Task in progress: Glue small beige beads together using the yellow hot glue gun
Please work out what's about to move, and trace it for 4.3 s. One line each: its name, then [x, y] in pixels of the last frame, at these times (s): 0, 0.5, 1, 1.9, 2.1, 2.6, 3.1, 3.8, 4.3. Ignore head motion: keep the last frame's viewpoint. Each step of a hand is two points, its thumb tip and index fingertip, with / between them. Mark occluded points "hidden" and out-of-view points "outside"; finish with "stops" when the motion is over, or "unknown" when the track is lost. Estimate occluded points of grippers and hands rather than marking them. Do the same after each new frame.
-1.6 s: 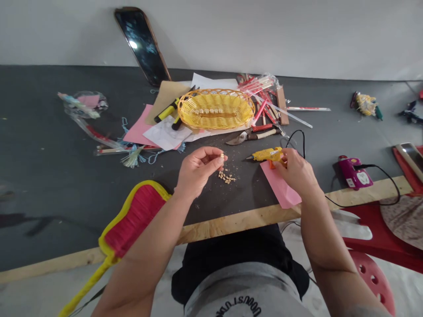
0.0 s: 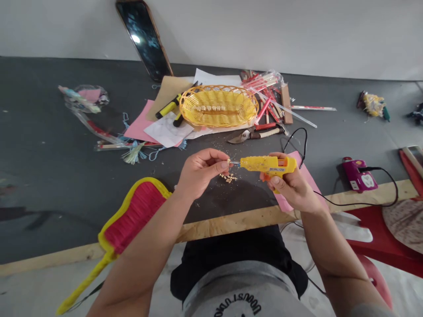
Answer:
yellow hot glue gun: [271, 165] [271, 165] [271, 165] [271, 165] [271, 166] [271, 166] [272, 166] [283, 150] [282, 152]
small cluster of glued beige beads: [229, 160] [229, 162] [230, 161] [230, 162] [230, 162] [230, 162] [230, 162] [223, 155] [221, 153]
left hand: [232, 163]/[227, 159] [233, 164]/[227, 160] [233, 165]/[228, 161] [233, 165]/[227, 161] [233, 165]/[227, 161] [232, 165]/[227, 162] [233, 165]/[228, 161] [226, 154]/[220, 152] [226, 154]/[220, 151]
right hand: [272, 177]/[270, 159] [271, 177]/[269, 158] [270, 177]/[269, 158] [270, 178]/[268, 159] [270, 178]/[268, 159] [271, 177]/[269, 159] [271, 177]/[270, 158] [284, 150]/[286, 149] [238, 177]/[231, 178]

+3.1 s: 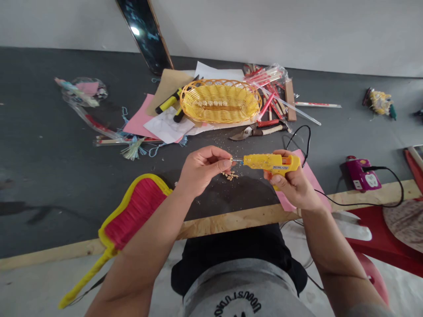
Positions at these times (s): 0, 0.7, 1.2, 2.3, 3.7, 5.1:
yellow hot glue gun: [275, 164] [286, 148] stops
small cluster of glued beige beads: [231, 159] [225, 152] [223, 151] [234, 160] [235, 163] [236, 164]
left hand: [235, 163]/[230, 158] [228, 151]/[221, 149] [228, 151]/[221, 148] [236, 164]/[231, 159] [238, 167]/[233, 164] [240, 167]/[237, 166]
right hand: [274, 175]/[273, 156] [287, 148]/[289, 147] [239, 175]/[233, 176] [240, 159]/[237, 163] [240, 162]/[238, 168] [239, 165]/[233, 164]

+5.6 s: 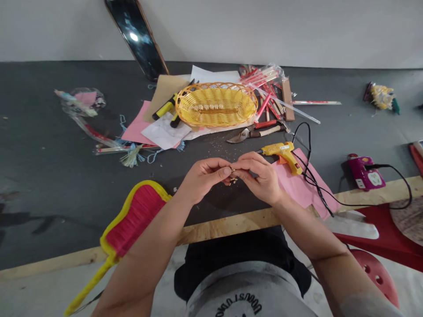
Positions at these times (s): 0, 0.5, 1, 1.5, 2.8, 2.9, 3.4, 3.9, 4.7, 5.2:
small cluster of glued beige beads: [232, 169] [232, 169] [231, 168] [227, 162] [219, 156] [219, 157] [220, 160] [226, 165] stops
left hand: [234, 171]/[234, 172] [232, 169]/[234, 172] [233, 169]/[232, 171] [228, 164]/[227, 165] [222, 156]/[220, 153] [221, 157]/[220, 152] [223, 160]/[222, 154] [230, 167]/[227, 162] [227, 163]/[226, 157] [229, 166]/[224, 161]
right hand: [234, 171]/[229, 168] [235, 171]/[230, 169] [238, 168]/[231, 165] [231, 172]/[228, 162] [239, 174]/[233, 174] [238, 174]/[233, 176] [237, 170]/[233, 175] [233, 165]/[230, 168] [280, 162]/[278, 162] [289, 162]/[289, 158]

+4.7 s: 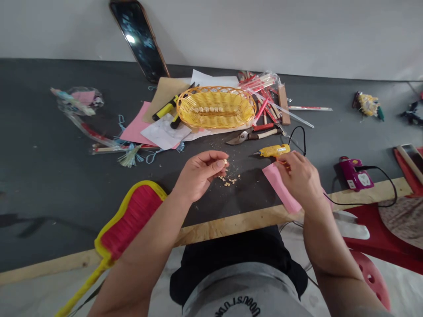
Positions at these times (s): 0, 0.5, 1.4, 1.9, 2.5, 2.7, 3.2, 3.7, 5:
yellow hot glue gun: [276, 151] [279, 152] [281, 159] [271, 167] [269, 168] [268, 168] [269, 167] [269, 168] [295, 144]
right hand: [277, 163]/[275, 163] [285, 164]/[285, 160] [273, 173]/[264, 168] [268, 180]/[264, 189] [266, 182]/[264, 188] [266, 181]/[265, 188] [266, 182]/[265, 188] [265, 183]/[265, 191] [297, 146]/[292, 146]

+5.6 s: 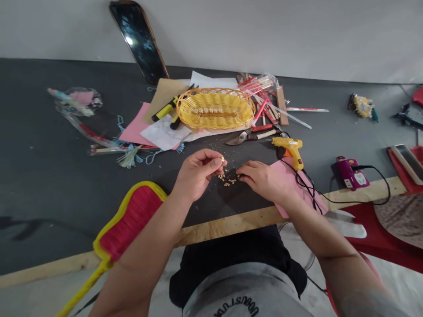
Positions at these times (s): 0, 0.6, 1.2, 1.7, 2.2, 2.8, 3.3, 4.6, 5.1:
small cluster of glued beige beads: [223, 159] [228, 164] [230, 166] stops
left hand: [226, 161]/[221, 159] [232, 166]/[227, 165] [233, 169]/[228, 167] [234, 169]/[228, 167] [234, 170]/[229, 167] [233, 170]/[227, 157] [234, 169]/[232, 170] stops
right hand: [241, 177]/[235, 177] [238, 162]/[237, 165] [234, 166]/[231, 169] [236, 167]/[235, 172] [237, 167]/[235, 171] [234, 172]/[230, 166] [235, 171]/[230, 167] [235, 171]/[232, 171] [233, 172]/[229, 168]

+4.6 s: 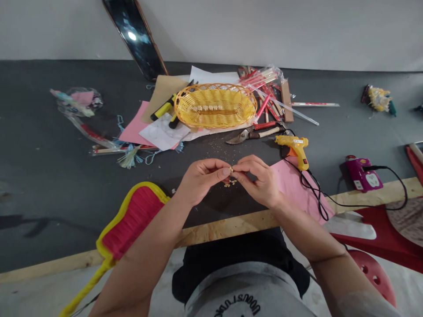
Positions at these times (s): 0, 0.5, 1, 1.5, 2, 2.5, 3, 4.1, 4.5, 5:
small cluster of glued beige beads: [231, 169] [231, 170] [232, 170] [220, 158] [206, 150] [203, 148] [214, 155] [220, 160] [223, 161] [226, 166]
left hand: [233, 171]/[231, 172] [234, 171]/[232, 174] [234, 173]/[230, 165] [224, 159]/[221, 154] [211, 151]/[208, 145] [209, 150]/[203, 142] [220, 159]/[215, 151] [226, 163]/[222, 155] [228, 167]/[225, 157] [231, 171]/[228, 163]
right hand: [235, 173]/[231, 173] [233, 174]/[227, 170] [232, 174]/[228, 170] [243, 163]/[236, 162] [232, 183]/[232, 186] [248, 169]/[257, 184] [228, 186]/[223, 188] [228, 181]/[223, 186] [235, 161]/[232, 165] [232, 165]/[228, 169]

